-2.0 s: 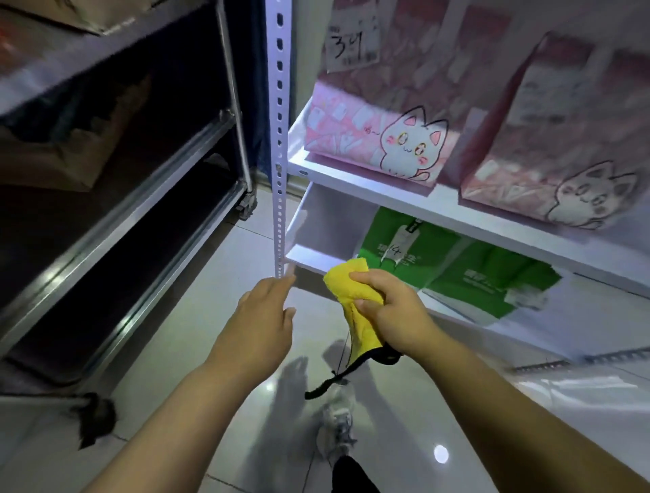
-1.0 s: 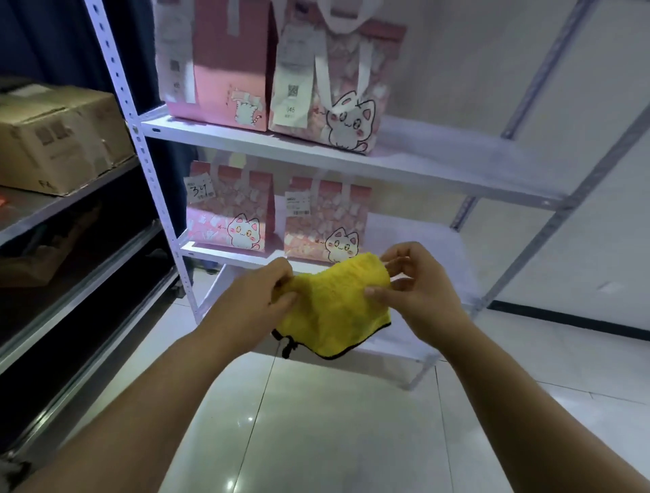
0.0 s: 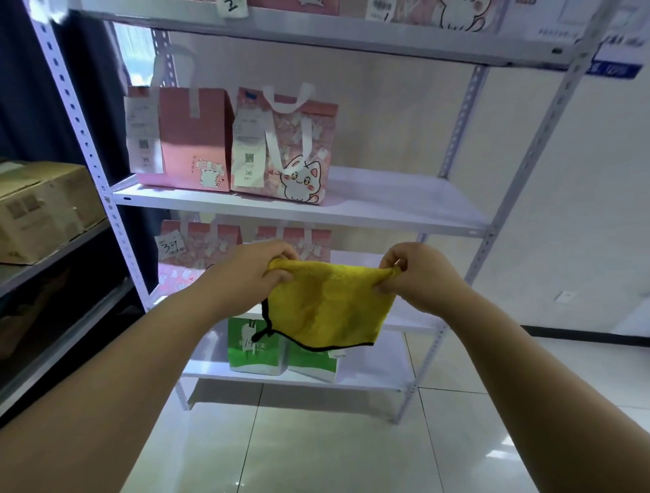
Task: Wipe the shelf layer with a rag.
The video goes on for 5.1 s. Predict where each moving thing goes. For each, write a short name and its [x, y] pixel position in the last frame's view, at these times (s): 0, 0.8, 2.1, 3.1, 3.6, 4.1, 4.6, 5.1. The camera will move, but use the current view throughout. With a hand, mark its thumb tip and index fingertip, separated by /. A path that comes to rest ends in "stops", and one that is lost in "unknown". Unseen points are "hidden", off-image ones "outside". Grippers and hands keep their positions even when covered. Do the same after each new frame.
yellow rag with black trim: [327, 303] [324, 285] [374, 260] [430, 218] [440, 228] [450, 225] [454, 219] [455, 213]
left hand: [291, 270]/[300, 266] [309, 252]/[301, 257] [371, 259]/[359, 239] [434, 178]/[431, 169] [440, 198]/[437, 190] [453, 205]/[444, 206] [453, 201]/[454, 197] [423, 187]/[421, 185]
right hand: [377, 289]/[381, 278] [324, 267]/[328, 257] [385, 222]/[394, 220] [460, 210]/[465, 198] [461, 207]/[468, 210] [475, 216]/[470, 212] [475, 200]/[474, 201] [458, 173]/[457, 175]

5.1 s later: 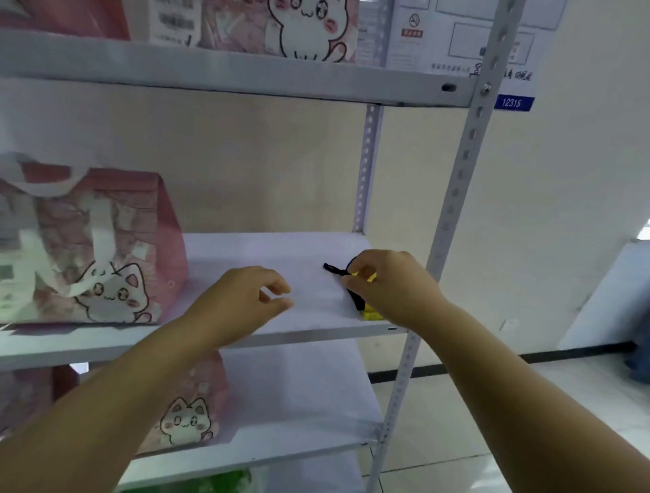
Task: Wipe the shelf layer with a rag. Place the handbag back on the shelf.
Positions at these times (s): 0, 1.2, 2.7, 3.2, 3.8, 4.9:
yellow rag with black trim: [366, 299] [370, 286] stops
pink patterned cat bag with receipt marked 1: [264, 28] [264, 28] outside outside [160, 107] [276, 246]

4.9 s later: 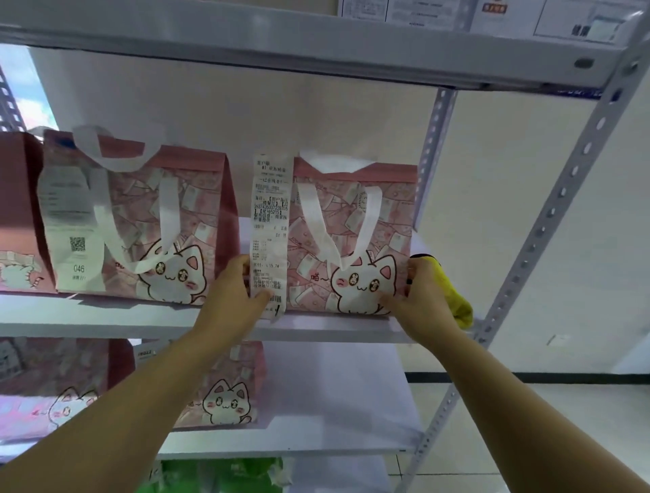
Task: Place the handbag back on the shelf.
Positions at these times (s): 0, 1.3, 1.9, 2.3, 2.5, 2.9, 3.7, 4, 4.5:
left hand: [268, 289]/[260, 260] outside outside outside outside outside unknown
right hand: [378, 294]/[397, 270] outside outside outside outside outside unknown

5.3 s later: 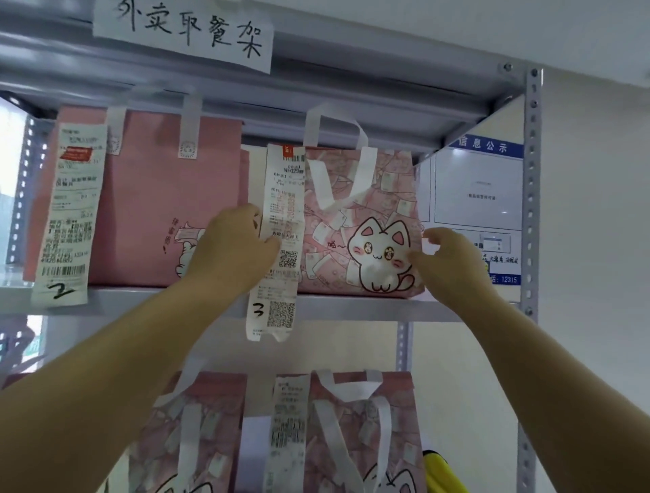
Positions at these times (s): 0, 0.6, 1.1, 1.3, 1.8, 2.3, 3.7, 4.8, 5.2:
pink patterned cat bag with receipt marked 1: [350, 437] [350, 437] [349, 452] [352, 454] [368, 477] outside outside outside outside
left hand: [280, 233]/[268, 227] [333, 426]/[323, 450] [279, 491]/[272, 471] outside/[276, 479] outside outside outside outside outside
right hand: [408, 249]/[419, 234] [411, 419]/[410, 417] outside/[433, 474] outside/[416, 485] outside outside outside outside [44, 216]/[60, 202]

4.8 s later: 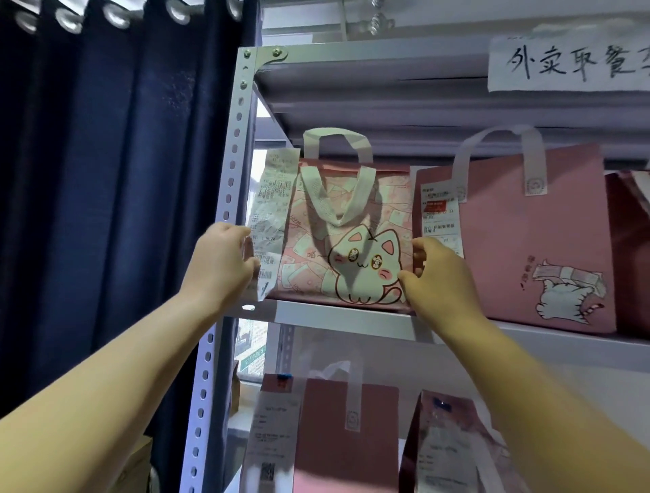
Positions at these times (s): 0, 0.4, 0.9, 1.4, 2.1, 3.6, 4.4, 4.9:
plain pink bag with receipt marked 2: [518, 242] [518, 242] [518, 242] [532, 241] [543, 239] stops
plain pink bag with receipt 366: [325, 437] [325, 437] [325, 437] [325, 437] [325, 437] [325, 437] [330, 454] [330, 480]
left hand: [257, 258]/[250, 233] [354, 251]/[350, 235] [461, 279]/[456, 265] [437, 267]/[431, 256] [454, 279]/[450, 266] outside [254, 492]/[247, 456] outside
right hand: [403, 268]/[404, 245] [486, 260]/[494, 247] [591, 260]/[630, 232] [625, 256]/[618, 258] outside outside outside/[403, 480] outside

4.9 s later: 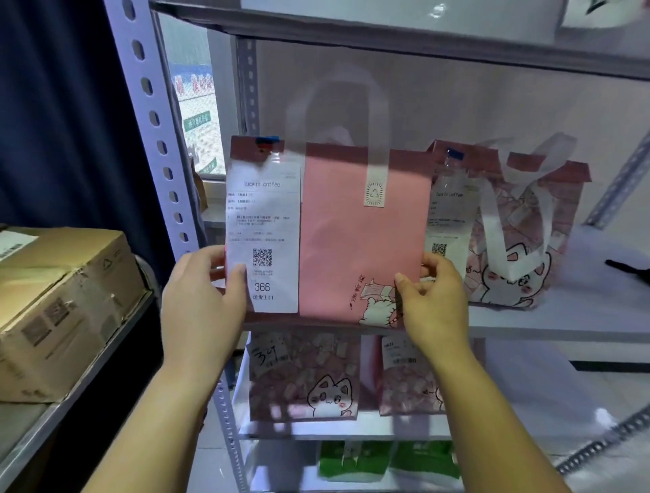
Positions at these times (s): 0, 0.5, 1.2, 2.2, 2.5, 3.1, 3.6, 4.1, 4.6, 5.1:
plain pink bag with receipt 366: [327, 236] [339, 312] [481, 492] [617, 471] [594, 426] [553, 388] [549, 382] stops
left hand: [237, 260]/[236, 250] [235, 404]/[224, 395] outside [600, 490]/[579, 459] [584, 450]/[570, 420] [553, 429]/[540, 393] [549, 425]/[509, 391] [524, 450]/[520, 435] [421, 460]/[422, 448] [315, 455]/[315, 442]
right hand: [398, 272]/[411, 252] [454, 359]/[469, 334] outside outside outside [628, 437]/[621, 414] [622, 435]/[619, 413] [597, 434]/[587, 421] [497, 430]/[493, 423] [396, 431]/[393, 422]

